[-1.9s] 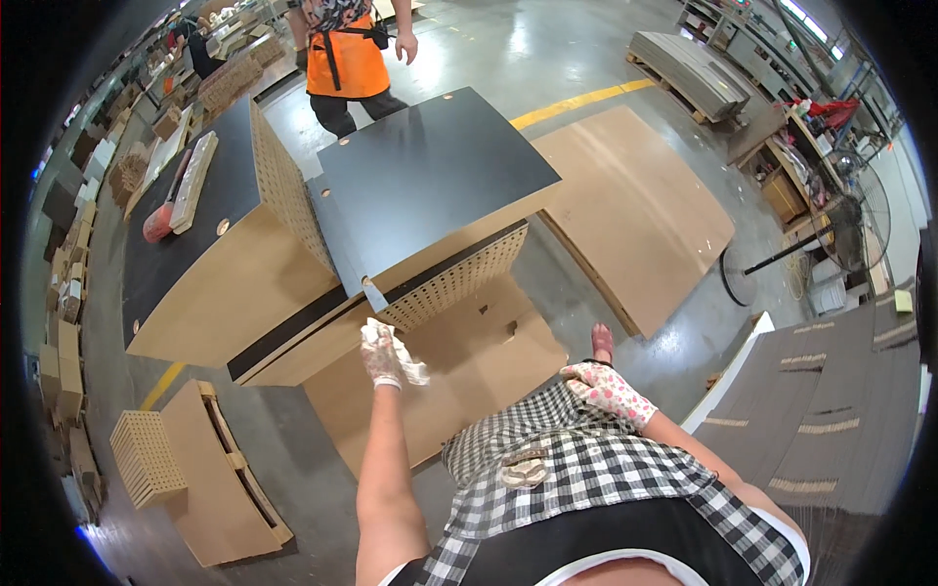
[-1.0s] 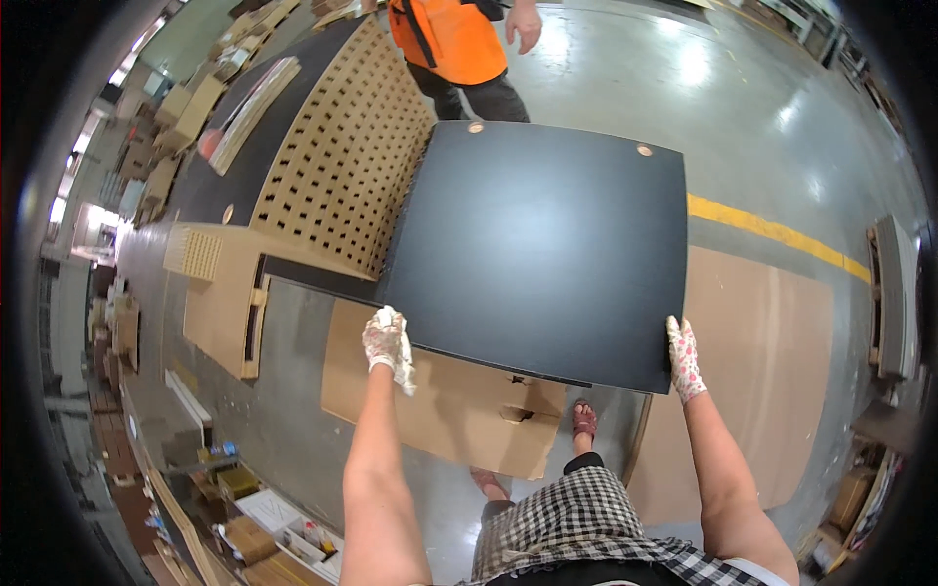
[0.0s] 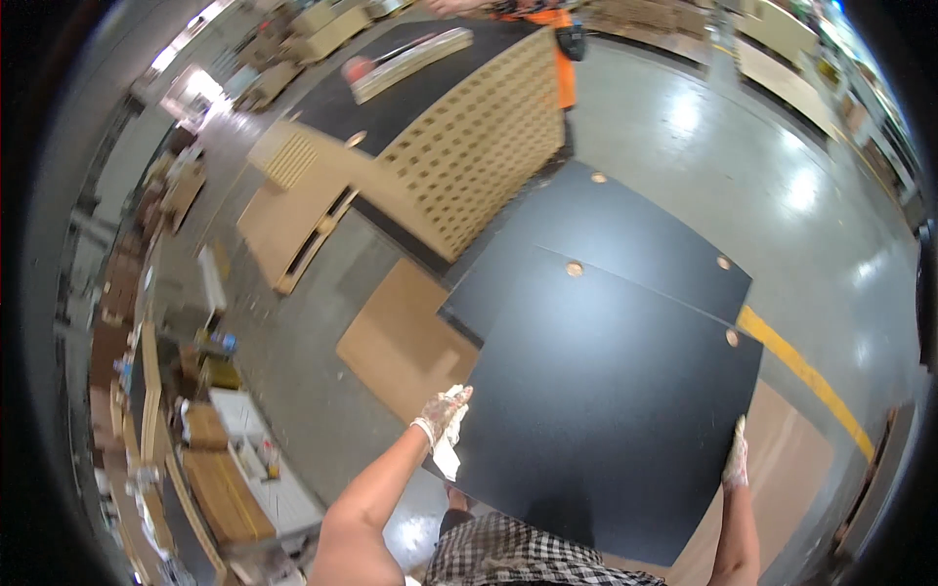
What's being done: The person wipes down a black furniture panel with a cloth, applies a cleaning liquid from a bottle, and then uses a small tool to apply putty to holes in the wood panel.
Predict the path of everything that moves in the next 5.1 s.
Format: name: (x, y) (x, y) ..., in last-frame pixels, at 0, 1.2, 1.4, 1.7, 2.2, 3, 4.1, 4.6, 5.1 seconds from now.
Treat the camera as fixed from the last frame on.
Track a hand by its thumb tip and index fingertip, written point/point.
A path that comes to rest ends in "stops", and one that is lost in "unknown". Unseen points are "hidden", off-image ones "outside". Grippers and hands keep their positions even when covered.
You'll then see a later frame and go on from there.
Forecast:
black panel with two round holes: (601, 403) (253, 411) (233, 386) (207, 346) (156, 348) (139, 355) (179, 377) (178, 380) (147, 381)
small stained cream rag: (448, 437) (254, 516) (228, 492) (204, 455) (156, 436) (167, 413) (142, 436) (168, 389) (171, 442)
left hand: (468, 403)/(465, 391) (235, 489)/(241, 489) (211, 466)/(217, 470) (194, 436)/(197, 437) (142, 421)/(146, 425) (157, 429)/(159, 427) (134, 436)/(132, 441) (164, 396)/(161, 398) (159, 449)/(162, 450)
right hand: (743, 417)/(722, 417) (345, 324)/(380, 307) (311, 287)/(345, 277) (267, 246)/(288, 244) (178, 254)/(192, 250) (141, 316)/(150, 323) (151, 304)/(161, 307) (150, 308)/(160, 312) (149, 335)/(165, 338)

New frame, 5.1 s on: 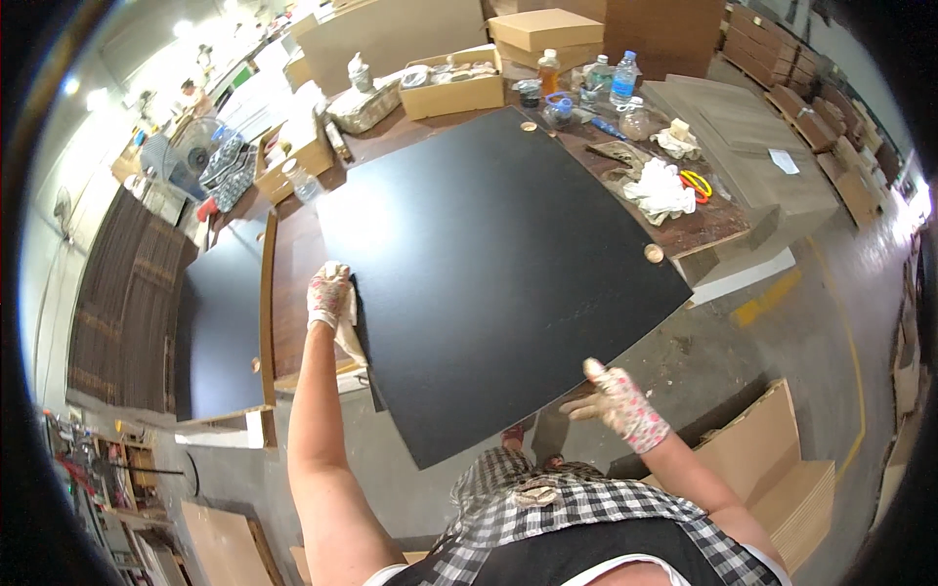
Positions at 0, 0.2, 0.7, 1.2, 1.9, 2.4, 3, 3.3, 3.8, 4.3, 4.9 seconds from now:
black panel with two round holes: (487, 275) (489, 262) (486, 258) (493, 240) (484, 247) stops
small stained cream rag: (349, 319) (337, 294) (329, 279) (324, 287) (333, 258) (349, 235) (342, 240) (339, 243) (338, 248) (341, 243) (318, 249)
large white cloth: (660, 190) (660, 190) (660, 190) (660, 190) (657, 191) (630, 80) (520, 179) (437, 263) (433, 223) (467, 143) (383, 228)
left hand: (344, 267)/(345, 272) (332, 250)/(338, 252) (334, 245)/(334, 243) (327, 245)/(327, 250) (334, 247)/(326, 247) (351, 228)/(346, 234) (344, 231)/(335, 235) (341, 236)/(334, 238) (342, 244)/(333, 242) (345, 240)/(335, 237) (322, 243)/(299, 234)
right hand: (592, 356)/(582, 373) (561, 362)/(549, 380) (649, 279)/(647, 286) (639, 297)/(639, 294) (660, 169)/(664, 162) (666, 35)/(659, 36) (521, 183)/(523, 175) (460, 281)/(440, 254) (456, 193)/(450, 183) (477, 132)/(475, 132) (410, 242)/(381, 234)

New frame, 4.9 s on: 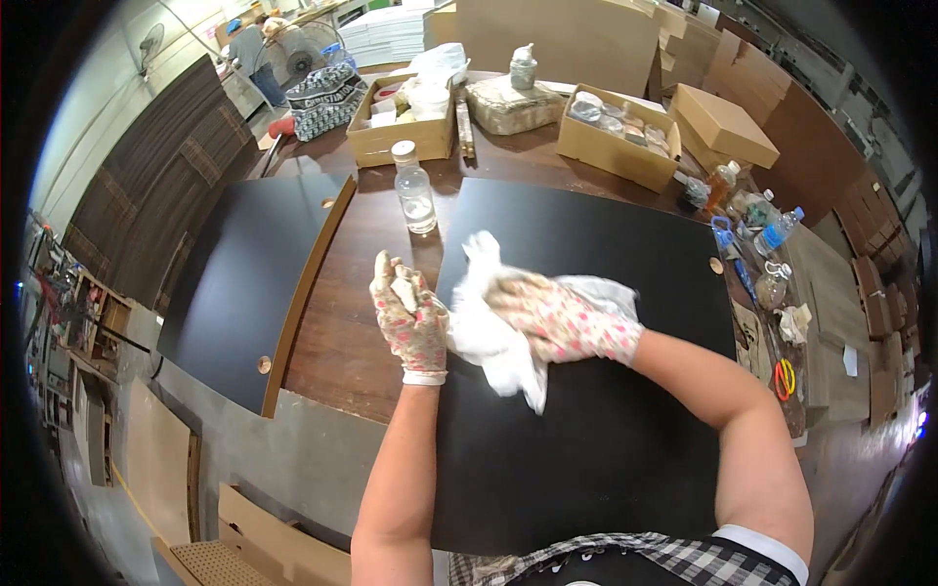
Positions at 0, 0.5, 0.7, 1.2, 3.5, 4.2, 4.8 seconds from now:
small stained cream rag: (406, 290) (429, 291) (436, 284) (439, 271) (432, 357) (412, 349) (405, 355)
large white cloth: (506, 319) (597, 199) (677, 234) (752, 467) (663, 514) (671, 534) (724, 528)
left hand: (413, 284)/(388, 257) (426, 305)/(422, 263) (442, 289)/(433, 262) (444, 276)/(439, 260) (438, 362)/(431, 339) (422, 355)/(418, 334) (418, 356)/(416, 339)
right hand: (522, 339)/(492, 310) (625, 205)/(626, 198) (699, 254)/(711, 240) (774, 464)/(788, 438) (632, 497)/(641, 472) (640, 528)/(648, 517) (707, 515)/(721, 510)

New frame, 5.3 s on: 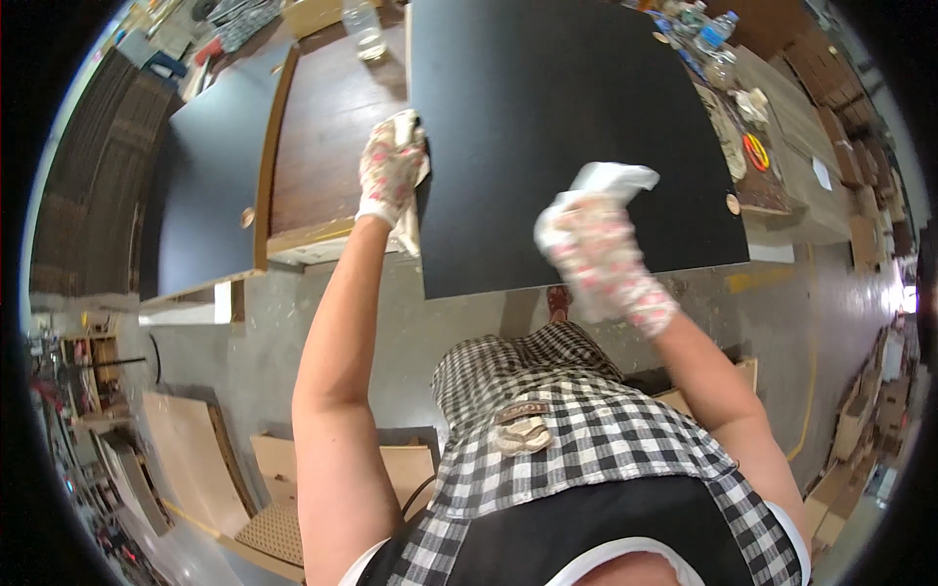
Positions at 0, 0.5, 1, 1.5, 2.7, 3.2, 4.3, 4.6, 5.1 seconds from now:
small stained cream rag: (412, 183) (371, 296) (403, 226) (576, 141) (634, 129) (633, 121) (613, 96) (608, 101) (650, 130)
large white cloth: (589, 212) (467, 209) (521, 176) (696, 163) (705, 264) (725, 323) (679, 225) (740, 192) (718, 148)
left hand: (413, 130)/(402, 116) (345, 240)/(346, 226) (386, 151)/(379, 124) (600, 92)/(587, 79) (649, 108)/(643, 95) (647, 105)/(640, 91) (621, 97)/(613, 83) (610, 98)/(604, 82) (630, 74)/(602, 66)
right hand: (561, 251)/(561, 230) (487, 272)/(481, 254) (535, 163)/(538, 170) (729, 131)/(729, 128) (723, 214)/(721, 205) (750, 283)/(744, 276) (745, 249)/(738, 244) (760, 168)/(753, 157) (740, 111)/(728, 88)

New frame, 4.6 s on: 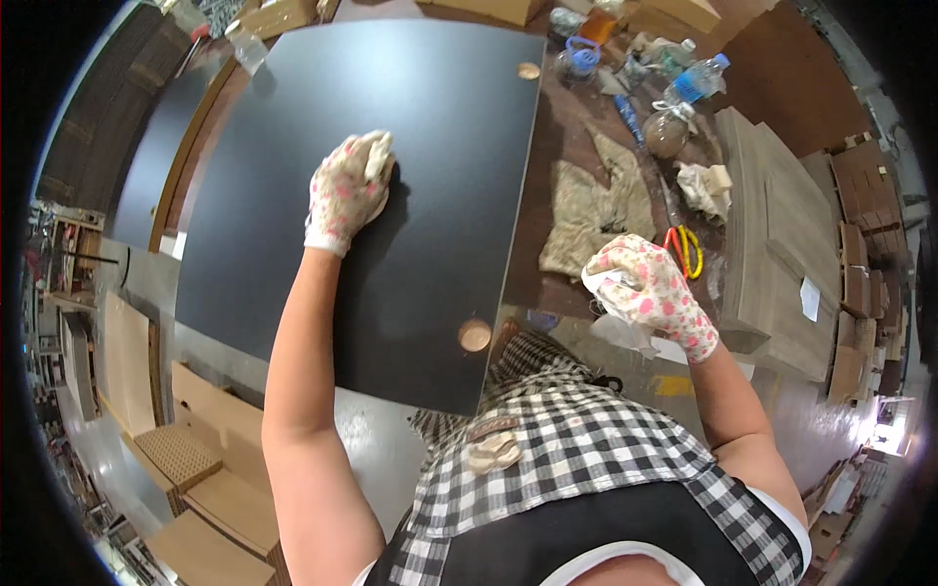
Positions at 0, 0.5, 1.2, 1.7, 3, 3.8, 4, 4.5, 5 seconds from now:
small stained cream rag: (380, 161) (363, 210) (471, 145) (463, 137) (445, 110) (431, 408) (472, 164) (311, 316) (452, 252)
large white cloth: (619, 305) (622, 233) (624, 223) stops
clear bottle with white cap: (248, 48) (248, 48) (248, 48) (235, 69) (280, 121) (146, 336) (213, 271) (218, 425) (216, 405)
left hand: (384, 157)/(382, 137) (344, 140)/(335, 128) (276, 74)/(259, 69) (238, 45)/(218, 34) (310, 115)/(261, 106) (183, 341)/(144, 298) (265, 300)/(216, 252) (288, 443)/(215, 392) (251, 458)/(211, 388)
right hand: (610, 288)/(603, 268) (634, 191)/(625, 152) (463, 141)/(445, 107) (471, 147)/(455, 116) (431, 77)/(421, 63) (458, 388)/(411, 404) (438, 137)/(419, 125) (298, 304)/(295, 302) (421, 239)/(402, 219)

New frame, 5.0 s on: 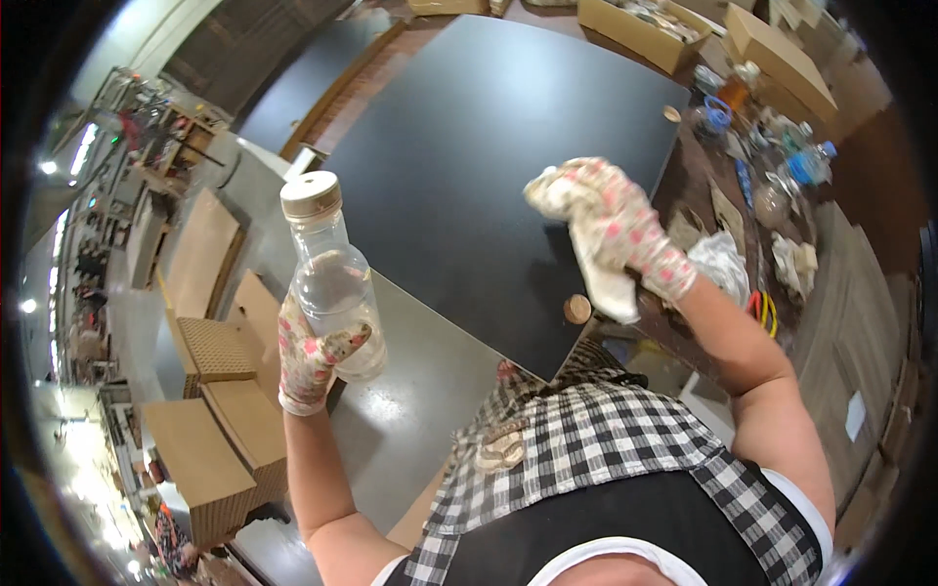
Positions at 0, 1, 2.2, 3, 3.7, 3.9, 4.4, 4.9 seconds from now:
small stained cream rag: (586, 237) (581, 378) (555, 357) (540, 354) (646, 304) (612, 301) (569, 359) (651, 207)
clear bottle with white cap: (336, 281) (512, 353) (445, 307) (446, 315) (448, 316) (447, 314) (421, 264) (562, 115)
left hand: (359, 329)/(340, 264) (472, 392)/(484, 322) (453, 356)/(449, 291) (451, 359)/(452, 293) (452, 360)/(453, 293) (451, 355)/(452, 290) (425, 314)/(439, 251) (585, 150)/(542, 106)
right hand: (566, 219)/(554, 198) (593, 327)/(587, 321) (560, 365)/(553, 347) (554, 360)/(564, 346) (648, 276)/(658, 275) (607, 288)/(617, 285) (568, 350)/(577, 345) (639, 207)/(646, 201)

